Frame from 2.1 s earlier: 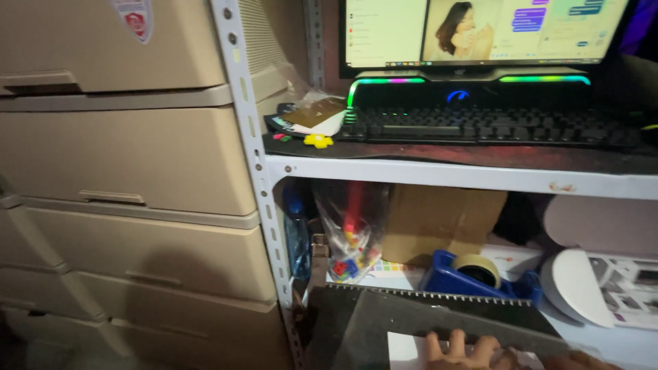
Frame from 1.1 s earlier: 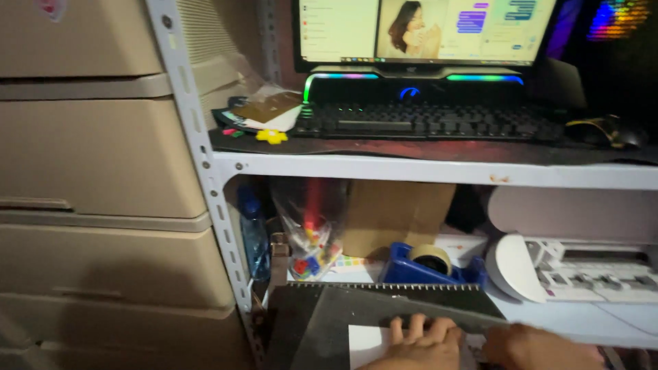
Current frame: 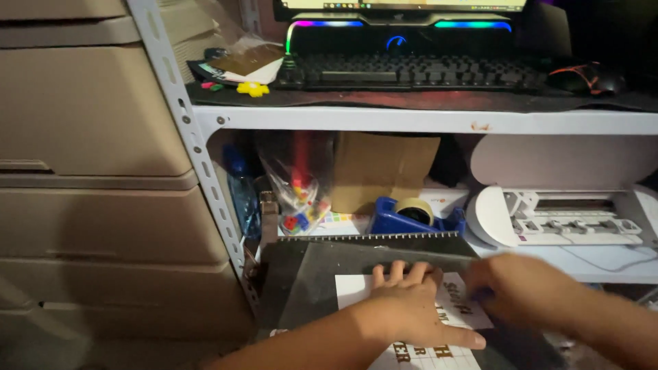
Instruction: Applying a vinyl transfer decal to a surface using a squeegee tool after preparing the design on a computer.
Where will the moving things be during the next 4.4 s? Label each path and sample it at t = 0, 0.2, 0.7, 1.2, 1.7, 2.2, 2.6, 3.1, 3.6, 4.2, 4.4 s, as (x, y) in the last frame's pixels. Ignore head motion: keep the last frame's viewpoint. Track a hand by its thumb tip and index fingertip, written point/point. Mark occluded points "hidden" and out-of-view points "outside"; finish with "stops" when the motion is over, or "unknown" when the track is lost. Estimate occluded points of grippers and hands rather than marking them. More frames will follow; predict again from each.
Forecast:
blue squeegee with black felt edge: (480, 295) (449, 291) (459, 308) (449, 302) (444, 283) (449, 295) (453, 298) (458, 312) (460, 320) (444, 288) (450, 311)
white gridded decal sheet with gold lettering: (413, 323) (413, 323) (412, 326) (411, 332) (414, 337) (413, 335) stops
left hand: (486, 341)/(437, 267) (483, 348)/(444, 282) (486, 350)/(437, 275) (486, 352)/(433, 279) (495, 351)/(436, 279) (488, 348)/(437, 279) (491, 351)/(432, 274) (484, 350)/(435, 275) (481, 349)/(436, 284) (489, 348)/(435, 283) (475, 347)/(436, 290)
right hand: (483, 300)/(477, 306) (455, 297)/(436, 295) (478, 313)/(471, 308) (468, 312)/(463, 306) (454, 285)/(451, 284) (464, 299)/(460, 295) (468, 302)/(464, 300) (465, 333)/(472, 316) (461, 334)/(468, 322) (456, 291)/(446, 289) (464, 332)/(465, 314)

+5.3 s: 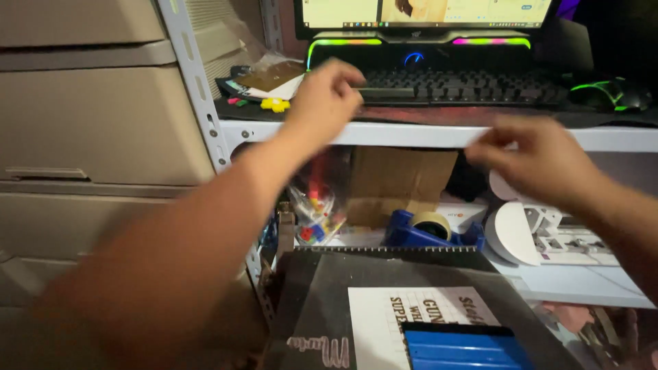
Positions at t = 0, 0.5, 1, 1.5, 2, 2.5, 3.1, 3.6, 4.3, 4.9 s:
left hand: (350, 94)/(362, 82) (356, 99)/(343, 70) (363, 103)/(342, 61) (369, 99)/(340, 66) (380, 98)/(351, 80) (373, 98)/(349, 61) (378, 95)/(346, 60) (372, 95)/(348, 63) (375, 91)/(346, 63) (364, 73)/(348, 61)
right hand: (470, 152)/(466, 150) (351, 87)/(359, 87) (395, 82)/(413, 78) (387, 83)/(409, 46) (385, 83)/(411, 57) (377, 92)/(388, 85) (377, 83)/(401, 56) (366, 83)/(384, 71) (422, 72)/(434, 79) (441, 68)/(455, 60)

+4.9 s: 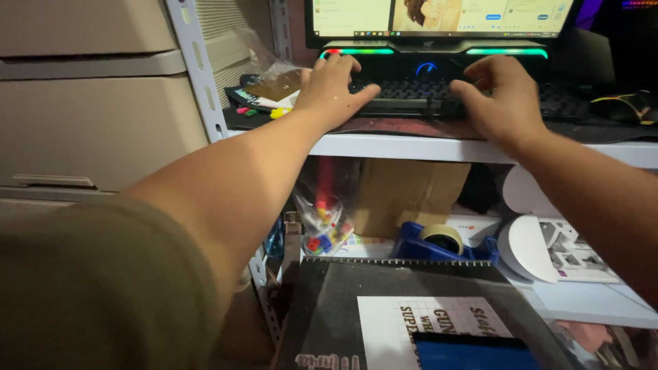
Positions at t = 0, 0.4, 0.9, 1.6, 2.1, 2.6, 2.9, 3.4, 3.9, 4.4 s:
blue squeegee with black felt edge: (473, 353) (473, 353) outside (553, 352) (532, 339) (526, 346) (521, 350) (505, 325) outside outside
white gridded decal sheet with gold lettering: (432, 333) (432, 333) (452, 366) (482, 356) (476, 357) (480, 361) (480, 358) (477, 358) (481, 351) (503, 358)
clear plastic sleeve: (424, 318) (424, 318) (443, 341) (466, 336) (462, 335) (464, 339) (462, 335) (462, 337) (464, 335) (484, 343)
left hand: (375, 86)/(359, 73) (410, 279)/(409, 241) outside/(425, 324) outside/(446, 307) outside/(452, 309) outside/(455, 312) outside/(447, 306) outside/(445, 307) outside/(425, 296) outside/(440, 299)
right hand: (454, 83)/(468, 74) (466, 301)/(465, 284) outside/(499, 323) (532, 358)/(544, 301) (508, 340)/(530, 305) (501, 345)/(531, 313) (499, 362)/(519, 307) (525, 358)/(502, 303) outside/(467, 356) outside/(489, 353)

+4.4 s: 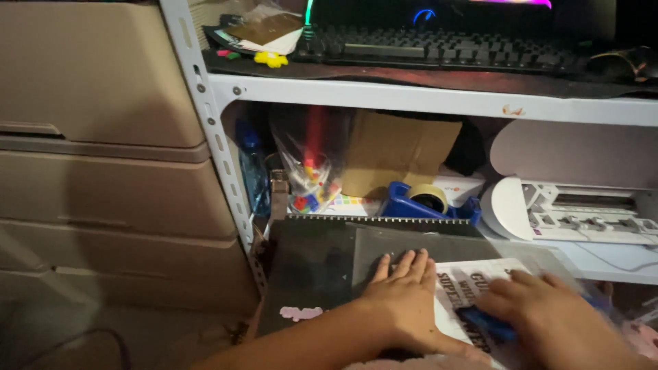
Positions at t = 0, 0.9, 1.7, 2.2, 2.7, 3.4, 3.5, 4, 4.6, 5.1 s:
blue squeegee with black felt edge: (488, 324) (485, 296) (475, 279) (474, 280) (487, 311) (488, 311) (473, 285) (499, 334) (516, 362) (527, 275)
left hand: (479, 358)/(431, 257) (504, 355)/(444, 256) (512, 361)/(444, 257) (514, 363)/(442, 254) (502, 367)/(450, 259) (504, 363)/(439, 255) (507, 364)/(439, 256) (502, 365)/(441, 256) (499, 367)/(443, 256) (513, 369)/(444, 257)
right hand: (488, 343)/(473, 308) (508, 307)/(474, 284) (493, 292)/(467, 277) (494, 296)/(470, 280) (493, 334)/(471, 296) (480, 338)/(474, 298) (486, 299)/(463, 279) (498, 353)/(488, 318) outside/(503, 338) (500, 264)/(480, 251)

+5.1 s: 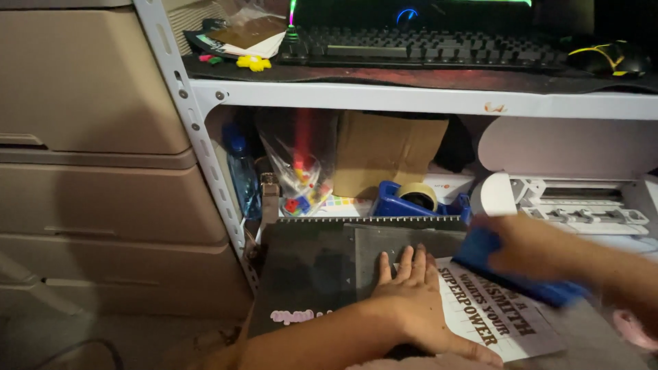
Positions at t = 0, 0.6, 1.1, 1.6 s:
blue squeegee with black felt edge: (514, 269) (497, 292) (492, 291) (494, 287)
left hand: (495, 363)/(431, 254) (497, 362)/(428, 254) (477, 353)/(423, 255) (494, 365)/(425, 257)
right hand: (488, 260)/(468, 247) (462, 277)/(462, 228) (457, 269)/(449, 225) (456, 270)/(448, 226)

